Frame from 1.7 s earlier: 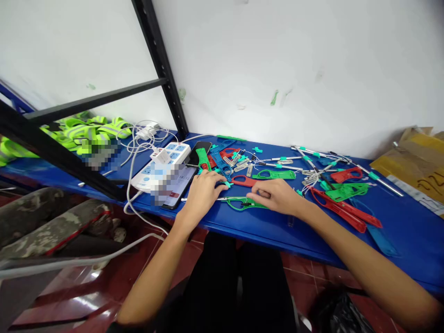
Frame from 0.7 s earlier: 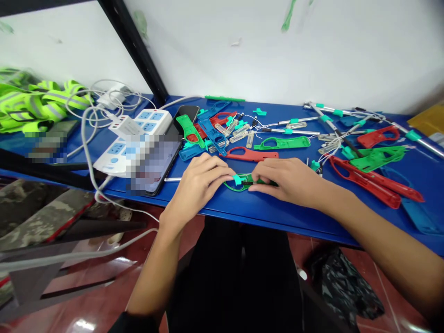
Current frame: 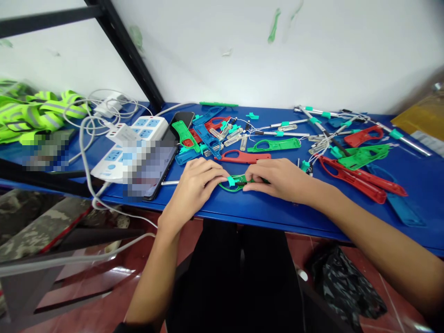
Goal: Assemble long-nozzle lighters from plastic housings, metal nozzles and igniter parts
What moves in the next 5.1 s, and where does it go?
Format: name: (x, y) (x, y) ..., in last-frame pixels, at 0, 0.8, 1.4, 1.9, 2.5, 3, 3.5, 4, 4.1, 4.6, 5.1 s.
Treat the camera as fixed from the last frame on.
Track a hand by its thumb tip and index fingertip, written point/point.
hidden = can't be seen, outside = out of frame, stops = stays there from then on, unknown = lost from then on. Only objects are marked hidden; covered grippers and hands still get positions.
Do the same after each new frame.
left hand: (227, 177)/(230, 179) (230, 176)/(234, 179) (232, 176)/(234, 177) (233, 175)/(232, 177) (232, 178)/(233, 178) (221, 180)/(236, 178) (225, 186)/(227, 168) (227, 187)/(229, 172) stops
right hand: (242, 188)/(252, 184) (241, 192)/(248, 186) (240, 189)/(249, 185) (240, 190)/(249, 185) (240, 190)/(249, 187) (241, 189)/(247, 184) (243, 181)/(235, 181) (249, 181)/(234, 181) (249, 181)/(233, 180) (246, 180)/(232, 179) (241, 183)/(230, 180)

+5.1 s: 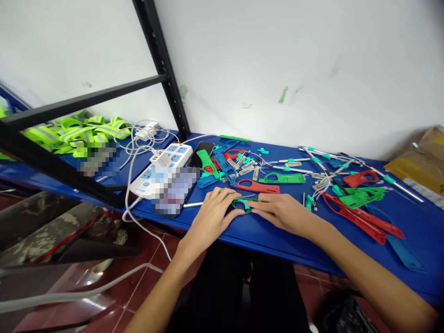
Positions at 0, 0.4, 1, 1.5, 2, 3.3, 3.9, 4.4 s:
clear lighter gas tank: hidden hidden hidden (262, 228) (252, 219) (245, 218) (246, 212) (245, 216)
left hand: (242, 211)/(242, 198) (240, 207)/(242, 193) (201, 191)/(203, 184) (258, 233)/(267, 228) (252, 221)/(251, 218) (259, 225)/(242, 218) (251, 216)/(258, 210) (260, 222)/(249, 217)
right hand: (253, 211)/(243, 206) (274, 178)/(262, 173) (253, 176)/(250, 176) (320, 213)/(317, 210) (392, 189)/(382, 188) (263, 205)/(261, 206) (260, 210)/(261, 213) (257, 215)/(257, 219)

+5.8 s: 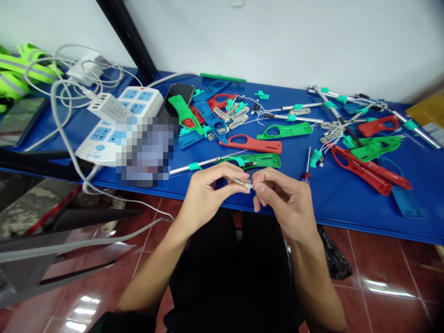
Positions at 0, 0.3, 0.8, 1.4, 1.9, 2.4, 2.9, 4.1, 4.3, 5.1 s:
metal nozzle with teal collar: (194, 166) (194, 166) (194, 166) (195, 166) (190, 167) (195, 168) (212, 157) (196, 167) (193, 166) (195, 172)
clear lighter gas tank: (241, 183) (240, 184) (254, 181) (302, 167) (244, 142) (259, 144) (277, 147) (287, 163) (285, 162) (281, 156)
left hand: (254, 188)/(251, 180) (253, 188)/(251, 179) (247, 187)/(262, 178) (209, 166)/(213, 154) (219, 164)/(224, 164) (223, 166)/(227, 168) (240, 153)/(242, 160) (254, 155)/(255, 158) (249, 155)/(248, 158) (251, 159)/(251, 161)
right hand: (252, 185)/(252, 193) (255, 186)/(252, 189) (249, 189)/(239, 192) (304, 174)/(297, 172) (247, 145)/(240, 149) (265, 142)/(254, 151) (280, 148)/(269, 150) (272, 166)/(266, 163) (270, 166)/(266, 163) (269, 159)/(264, 155)

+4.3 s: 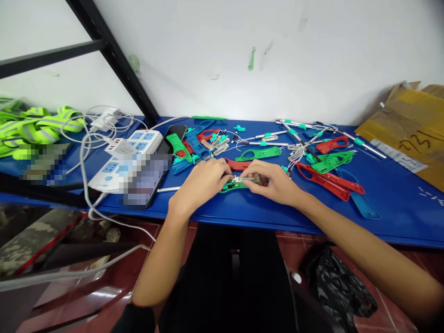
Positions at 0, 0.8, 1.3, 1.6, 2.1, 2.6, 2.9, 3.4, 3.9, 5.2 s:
clear lighter gas tank: (254, 179) (251, 174) (251, 175) (251, 175) (252, 177) (252, 175) (251, 177) (251, 179) (244, 181) (243, 182)
left hand: (229, 175)/(229, 178) (228, 178)/(230, 180) (229, 178)/(230, 181) (229, 179)/(230, 183) (231, 180)/(232, 184) (232, 182)/(234, 182) (231, 181)/(233, 183) (233, 180)/(231, 172) (218, 198)/(216, 183) (218, 196)/(218, 184)

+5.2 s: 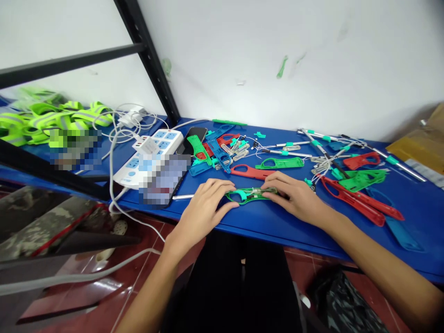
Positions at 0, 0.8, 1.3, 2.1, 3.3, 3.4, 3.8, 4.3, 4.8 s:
green housing cover half: (198, 148) (198, 148) (198, 148) (198, 148) (198, 148) (198, 148) (191, 139) (270, 143) (269, 170)
left hand: (238, 203)/(238, 191) (239, 203)/(234, 194) (240, 203)/(235, 187) (222, 199)/(225, 191) (226, 193)/(228, 187) (226, 194)/(228, 186) (225, 192)/(228, 187) (228, 194)/(225, 177) (231, 194)/(229, 180)
right hand: (265, 193)/(259, 190) (269, 194)/(256, 196) (269, 202)/(258, 193) (263, 200)/(255, 199) (237, 165)/(231, 155) (215, 156)/(211, 149) (189, 145)/(193, 136) (264, 149)/(262, 118) (276, 176)/(282, 159)

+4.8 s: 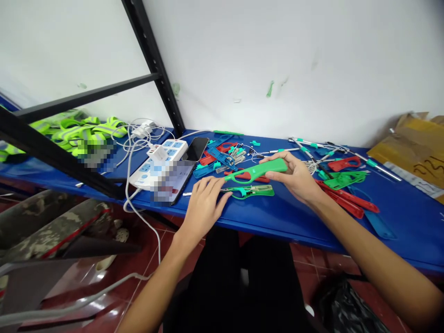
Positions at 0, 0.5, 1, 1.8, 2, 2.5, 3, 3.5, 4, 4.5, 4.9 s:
green housing base half: (253, 191) (253, 191) (251, 195) (252, 196) (252, 195) (251, 195) (251, 196) (251, 198) (254, 205) (259, 203) (242, 215)
green housing cover half: (261, 170) (255, 179) (251, 189) (252, 190) (251, 190) (251, 191) (251, 191) (251, 194) (255, 201) (257, 197) (242, 211)
metal nozzle with teal collar: (204, 192) (203, 192) (203, 189) (203, 190) (203, 190) (202, 190) (202, 191) (204, 189) (210, 165) (226, 144) (219, 151)
teal igniter trigger: (243, 192) (243, 192) (243, 192) (243, 192) (242, 192) (242, 192) (243, 192) (243, 194) (247, 199) (252, 198) (237, 208)
left hand: (229, 192)/(228, 180) (228, 189)/(228, 183) (225, 189)/(228, 185) (226, 190)/(231, 187) (226, 190)/(229, 186) (224, 190)/(228, 188) (225, 189)/(230, 188) (227, 190)/(232, 191) (231, 186)/(234, 162) (250, 162)/(261, 179) (231, 183)/(246, 188)
right hand: (265, 173)/(271, 161) (259, 183)/(264, 172) (258, 192)/(256, 184) (259, 196)/(257, 188) (258, 196)/(256, 189) (257, 197)/(253, 189) (257, 196)/(252, 190) (258, 201)/(251, 192) (254, 209)/(265, 226) (254, 211)/(259, 228) (242, 225)/(241, 243)

